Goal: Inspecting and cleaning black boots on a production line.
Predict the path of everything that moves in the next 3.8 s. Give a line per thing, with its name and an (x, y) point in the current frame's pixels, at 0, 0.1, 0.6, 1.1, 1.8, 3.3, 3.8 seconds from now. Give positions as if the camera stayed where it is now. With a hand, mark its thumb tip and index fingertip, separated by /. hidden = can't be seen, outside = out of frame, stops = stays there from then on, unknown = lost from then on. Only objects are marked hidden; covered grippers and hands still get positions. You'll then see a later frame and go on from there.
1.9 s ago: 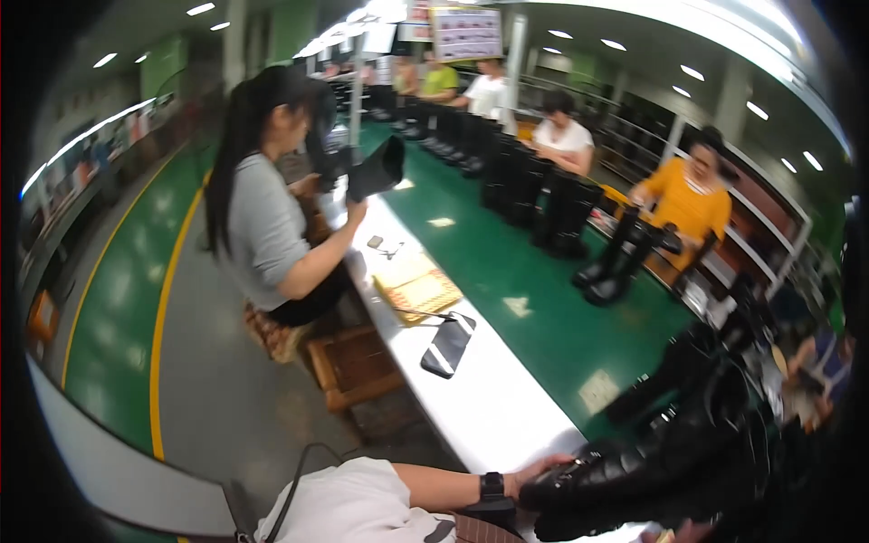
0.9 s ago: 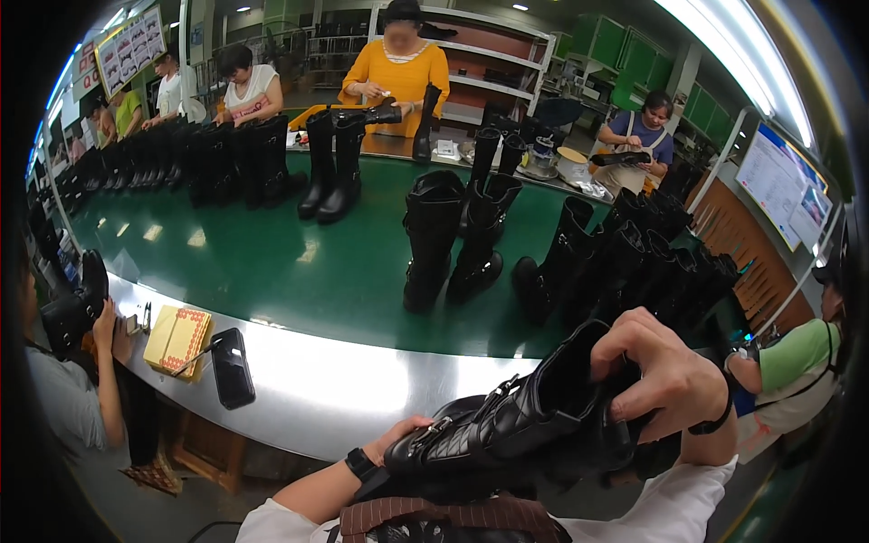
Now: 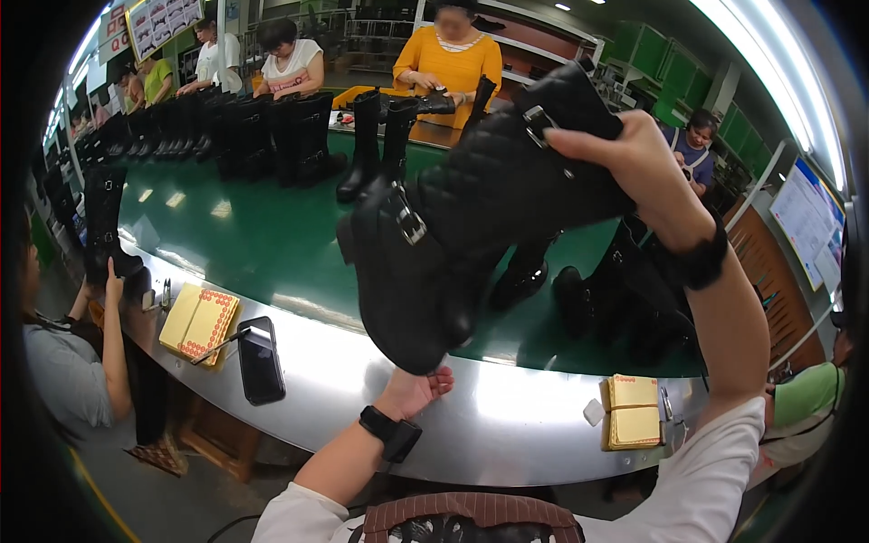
pair of black buckled boots: (475, 217) (416, 157) (444, 162) (436, 166) (448, 169) stops
pair of black buckled boots: (523, 271) (523, 271) (523, 271) (523, 271) (501, 241) (400, 216) (400, 216)
black quilted boot with buckles: hidden hidden hidden hidden hidden (628, 306) (633, 283)
left hand: (430, 351)/(447, 354) (437, 360)/(450, 365) (449, 374)/(459, 376) (445, 376)/(457, 379) (439, 364)/(450, 370) stops
right hand: (558, 144)/(562, 153) (475, 81)/(493, 96) (456, 129)/(479, 120) (469, 108)/(479, 98) (513, 240)/(503, 189) (613, 259)/(635, 212) (628, 283)/(630, 245)

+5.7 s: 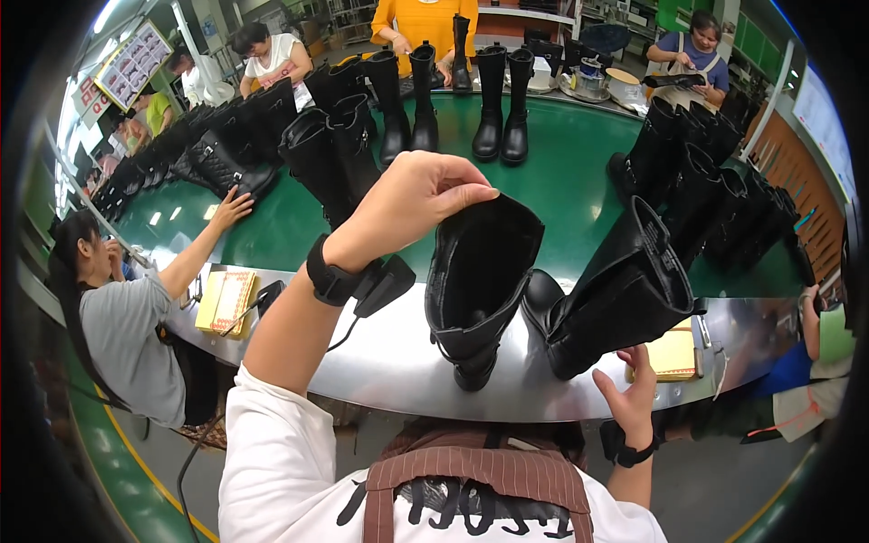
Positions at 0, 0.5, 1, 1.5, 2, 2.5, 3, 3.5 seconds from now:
black quilted boot with buckles: (478, 292) (477, 290) (477, 290) (446, 322) (422, 363) (438, 298) (422, 296) (417, 295)
left hand: (483, 193)/(488, 192) (472, 165)/(469, 191) (420, 221)/(394, 192) (449, 426)/(472, 389) (401, 478)/(439, 453) (460, 340)/(362, 309) (463, 381)/(456, 359) (469, 381)/(466, 359)
right hand: (598, 373)/(620, 346) (594, 376)/(612, 350) (558, 402)/(562, 382) (505, 391)/(502, 358) (507, 388)/(497, 339) (488, 374)/(503, 333) (478, 387)/(486, 386) (492, 351)/(494, 380)

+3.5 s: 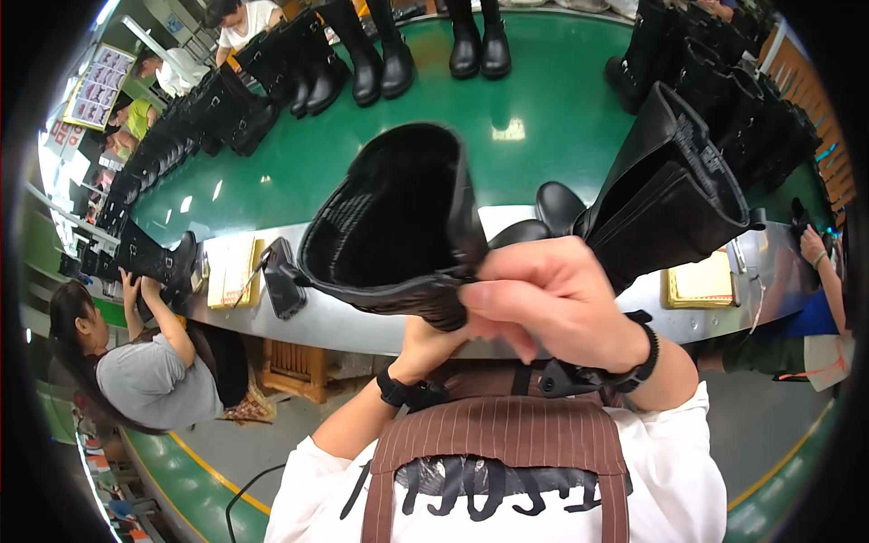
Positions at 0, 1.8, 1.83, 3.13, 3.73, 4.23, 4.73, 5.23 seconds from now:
black quilted boot with buckles: (405, 231) (420, 227) (420, 227) (408, 214) (408, 214) (408, 214) (408, 214) (416, 229)
black quilted boot with buckles: (654, 197) (654, 197) (654, 197) (673, 239) (654, 205) (660, 200) (653, 206) (663, 238)
left hand: (480, 320)/(475, 295) (482, 304)/(466, 269) (482, 304)/(465, 269) (617, 194)/(613, 179) (583, 286)/(567, 268) (602, 260)/(597, 282) (522, 347)/(494, 345) (496, 298)/(485, 259)
right hand: (483, 294)/(490, 330) (455, 167)/(450, 153) (451, 164)/(447, 155) (731, 364)/(728, 353) (692, 287)/(746, 222) (602, 292)/(610, 271) (603, 299)/(610, 259) (592, 293)/(594, 264)

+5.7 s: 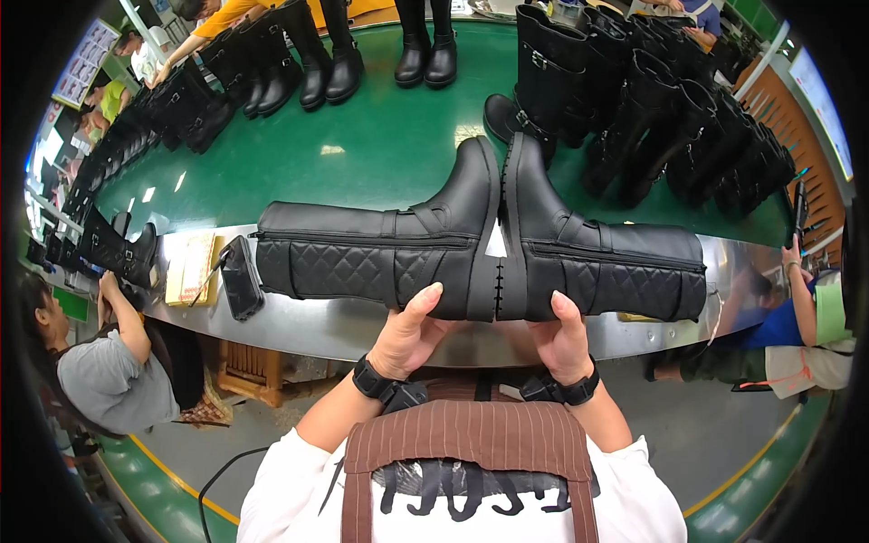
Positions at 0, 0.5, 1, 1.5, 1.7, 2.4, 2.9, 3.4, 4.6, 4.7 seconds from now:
black quilted boot with buckles: (394, 251) (380, 279) (452, 318) (450, 150) (450, 152) (449, 150) (446, 147) (408, 163) (403, 146) (396, 154)
black quilted boot with buckles: (587, 255) (603, 285) (543, 319) (542, 153) (541, 155) (549, 146) (557, 149) (545, 232) (477, 291) (477, 291)
small brown cleaning pad: hidden hidden hidden hidden hidden hidden hidden (705, 303) (700, 360) (517, 355)
left hand: (437, 289)/(458, 265) (466, 300)/(464, 272) (436, 242)/(458, 232) (415, 243)/(455, 235) (408, 240)/(444, 227) (401, 238)/(433, 224) (409, 244)/(410, 222) (374, 249)/(414, 232) (294, 202)/(349, 168) (286, 216)/(329, 181)
right hand: (558, 299)/(527, 276) (519, 307)/(522, 274) (558, 270)/(536, 232) (574, 260)/(541, 244) (578, 259)/(550, 240) (581, 258)/(555, 238) (575, 261)/(556, 244) (547, 264)/(557, 239) (671, 352)/(696, 330) (492, 378)/(515, 367)

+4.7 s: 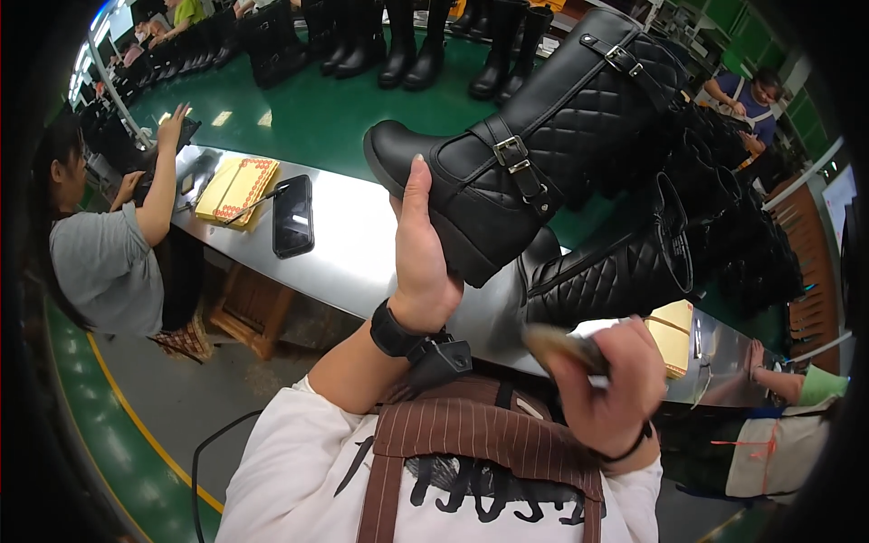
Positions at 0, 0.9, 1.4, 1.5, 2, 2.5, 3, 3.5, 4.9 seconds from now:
black quilted boot with buckles: (527, 153) (476, 185) (454, 182) (446, 186) (448, 176) (463, 179) (414, 151) (392, 162) (394, 172)
small brown cleaning pad: (568, 349) (499, 234) (470, 261) (503, 282) (510, 226) (470, 235) (499, 259) (433, 199) (450, 262)
left hand: (422, 161)/(458, 152) (392, 193)/(378, 180) (374, 191)/(356, 177) (375, 190)/(350, 175) (371, 180)/(351, 167) (382, 185)/(362, 168) (331, 161)/(335, 163) (336, 182)/(292, 177) (309, 179)/(295, 162)
right hand: (558, 356)/(590, 343) (473, 248)/(494, 234) (444, 268)/(457, 253) (458, 271)/(471, 261) (462, 241)/(477, 224) (439, 246)/(452, 229) (471, 244)/(486, 239) (406, 196)/(425, 186) (418, 257)/(444, 255)

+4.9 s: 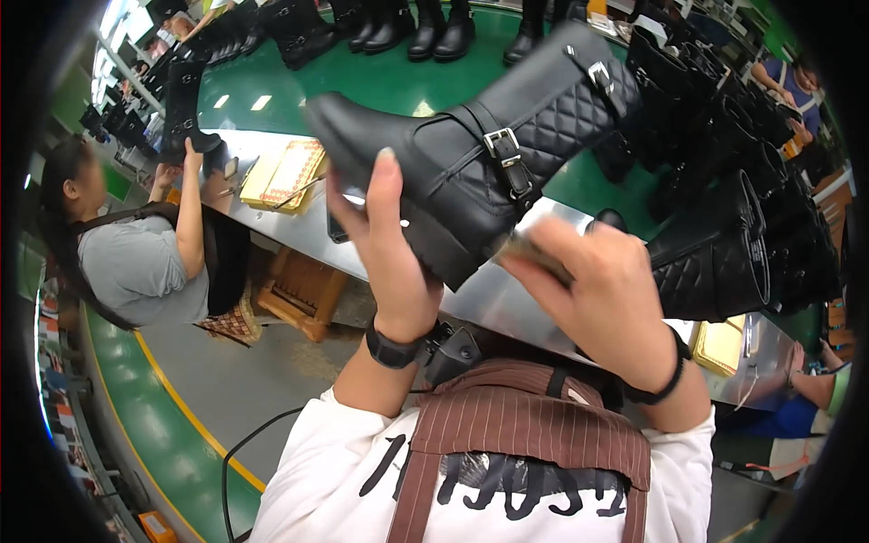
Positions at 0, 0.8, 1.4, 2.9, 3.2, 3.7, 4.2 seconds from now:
black quilted boot with buckles: (475, 156) (492, 143) (513, 140) (513, 131) (576, 115) (597, 139) (512, 144)
small brown cleaning pad: (532, 255) (650, 396) (737, 364) hidden hidden hidden hidden
small round red sticker: hidden hidden hidden hidden (690, 351) (531, 309) (411, 285)
left hand: (381, 164)/(358, 145) (391, 158)/(424, 148) (417, 151)/(444, 141) (390, 133)/(423, 118) (402, 109)/(428, 88) (391, 137)/(426, 106) (377, 206)/(428, 186)
right hand: (509, 253)/(537, 251) (643, 394)/(648, 368) (747, 357)/(758, 351) (793, 264)/(793, 259) (717, 363)/(721, 357) (590, 324)/(554, 312) (691, 332)/(723, 231)

